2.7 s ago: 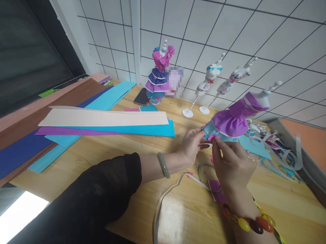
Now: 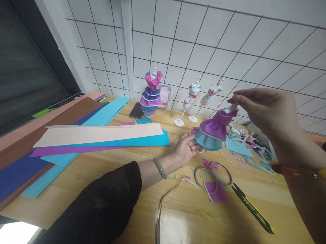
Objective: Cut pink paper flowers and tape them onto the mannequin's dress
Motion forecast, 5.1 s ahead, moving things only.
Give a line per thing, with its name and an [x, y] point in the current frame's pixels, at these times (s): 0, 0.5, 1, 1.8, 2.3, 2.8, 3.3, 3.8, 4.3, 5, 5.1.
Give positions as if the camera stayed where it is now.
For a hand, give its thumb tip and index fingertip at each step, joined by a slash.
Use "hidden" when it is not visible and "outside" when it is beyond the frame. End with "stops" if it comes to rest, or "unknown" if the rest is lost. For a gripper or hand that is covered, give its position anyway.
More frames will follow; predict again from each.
thin white tape roll with red print: [221, 174] [221, 174] [221, 174] [222, 173] [242, 173] [254, 183] [270, 195] stops
thin grey tape roll: [205, 180] [205, 180] [205, 180] [205, 180] [205, 180] [205, 180] [205, 176] [227, 170] [238, 172] [247, 171] [248, 172]
long white tape backing strip: [161, 203] [161, 203] [161, 203] [161, 203] [161, 203] [161, 203] [161, 203] [195, 210] [215, 214] [222, 215] [226, 216]
left hand: [196, 136]/[196, 135] [199, 139]/[194, 131] [200, 141]/[195, 132] [196, 149]/[195, 148] [205, 166]/[205, 160] [200, 164]/[201, 159] [200, 162]/[203, 156] [213, 163]/[211, 167] [226, 175]/[219, 178] [207, 163]/[201, 170] [203, 165]/[196, 170]
right hand: [237, 99]/[233, 96] [239, 99]/[235, 97] [236, 99]/[233, 97] [228, 184]/[223, 179] [241, 190]/[238, 186] unknown

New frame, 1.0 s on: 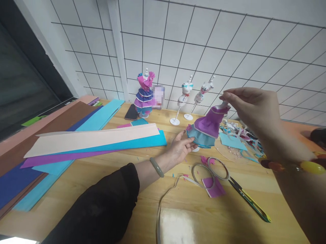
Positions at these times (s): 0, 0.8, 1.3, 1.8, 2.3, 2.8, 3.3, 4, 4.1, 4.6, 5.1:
thin white tape roll with red print: [219, 169] [219, 168] [237, 167] [249, 175] [264, 186] stops
thin grey tape roll: [203, 176] [203, 176] [203, 176] [203, 176] [202, 173] [223, 165] [233, 166] [242, 165] [243, 165] [233, 163] [230, 163]
long white tape backing strip: [160, 202] [160, 202] [160, 202] [160, 202] [160, 202] [193, 208] [212, 210] [219, 210] [223, 210] [224, 209] [225, 207]
left hand: [195, 139]/[190, 130] [192, 147]/[191, 146] [201, 163]/[201, 157] [197, 161]/[198, 156] [197, 159]/[199, 153] [209, 160]/[207, 163] [221, 170]/[215, 173] [204, 159]/[198, 167] [200, 162]/[194, 167] [218, 169]/[208, 179] [226, 178]/[225, 180]
right hand: [225, 96]/[223, 94] [225, 178]/[220, 174] [238, 183]/[234, 180] unknown

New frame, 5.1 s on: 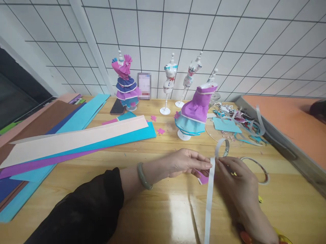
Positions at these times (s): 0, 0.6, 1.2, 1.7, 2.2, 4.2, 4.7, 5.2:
thin grey tape roll: [222, 149] [214, 152] [210, 153] [211, 153] [210, 153] [210, 154] [220, 148] [217, 147]
pink paper flower: [153, 118] [153, 118] [152, 121] [156, 121] [159, 131] hidden hidden hidden
long white tape backing strip: [209, 200] [186, 199] [186, 199] [186, 199] [186, 199] [186, 199] [198, 204] [198, 205]
left hand: [212, 168]/[213, 169] [188, 164]/[183, 168] [153, 122]/[154, 121] [154, 122]/[157, 119] [157, 131]/[161, 128] unknown
right hand: [218, 163]/[217, 162] [212, 165]/[209, 162] [211, 166]/[208, 162] [211, 166]/[208, 162] [211, 166]/[207, 162] [208, 164]/[205, 161] [218, 161]/[217, 160] [216, 161]/[215, 160]

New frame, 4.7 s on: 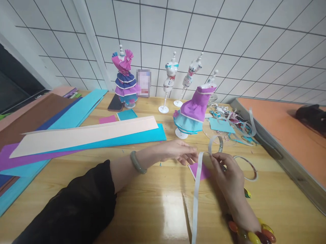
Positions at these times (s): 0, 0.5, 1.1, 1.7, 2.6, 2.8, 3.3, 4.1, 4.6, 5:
thin grey tape roll: [216, 146] [213, 146] [205, 151] [206, 151] [207, 151] stops
yellow and black thread snips: [247, 193] [247, 193] [247, 193] [247, 193] [247, 193] [241, 187] [232, 176] [207, 163] stops
long white tape backing strip: [196, 197] [197, 198] [189, 199] [188, 200] [185, 201] [185, 200] [181, 203] [177, 206] stops
left hand: [200, 150]/[200, 160] [206, 161]/[207, 161] [202, 159]/[200, 160] [203, 165]/[200, 161] [201, 163]/[202, 160] [199, 159]/[200, 156] [198, 159]/[200, 155] [199, 162]/[202, 158] stops
right hand: [213, 159]/[212, 158] [211, 159]/[210, 158] [207, 161]/[203, 156] [205, 162]/[200, 161] [206, 160]/[200, 158] [218, 162]/[214, 159] [237, 188]/[233, 182] [212, 169]/[208, 166] [210, 167]/[204, 165] [209, 167]/[203, 165]

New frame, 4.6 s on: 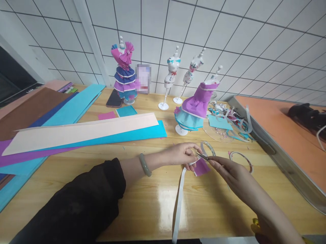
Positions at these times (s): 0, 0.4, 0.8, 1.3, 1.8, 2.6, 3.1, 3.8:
yellow and black thread snips: [206, 158] [206, 158] [209, 160] [225, 172] [215, 183] stops
long white tape backing strip: [179, 200] [179, 199] [179, 199] [189, 196] [184, 187] stops
left hand: [201, 160]/[204, 156] [200, 160]/[203, 156] [197, 159]/[201, 149] [195, 153]/[197, 144] [195, 152]/[201, 148] [190, 146]/[197, 143] [177, 124]/[174, 128] [180, 124]/[175, 130]
right hand: [210, 162]/[204, 161] [210, 162]/[203, 160] [210, 165]/[206, 160] [223, 177]/[220, 172] [220, 168]/[215, 167] [200, 145]/[200, 151] [189, 132]/[190, 134] [184, 124]/[184, 126]

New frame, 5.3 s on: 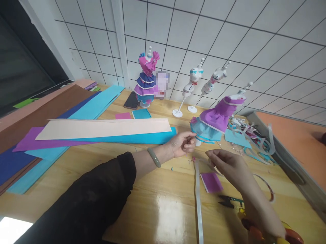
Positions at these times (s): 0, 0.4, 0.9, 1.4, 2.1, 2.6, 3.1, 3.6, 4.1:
pink paper flower: hidden hidden [174, 145] [173, 142] [195, 148] [200, 150] [203, 148] [204, 137] [201, 135]
long teal paper strip: [139, 139] [139, 139] [126, 139] [122, 138] [138, 138] stops
left hand: [196, 135]/[191, 140] [186, 130]/[187, 130] [165, 139]/[167, 138] [161, 136]/[162, 137] [188, 152]/[187, 151] [202, 153]/[201, 156] [201, 142]/[201, 143] [199, 132]/[198, 130] [200, 133]/[199, 131]
right hand: [207, 153]/[209, 160] [212, 171]/[210, 174] [194, 158]/[192, 162] [176, 146]/[175, 149] [201, 151]/[198, 154] [206, 149]/[200, 149] [205, 147]/[205, 148] [205, 137]/[206, 139] [204, 132]/[205, 134]

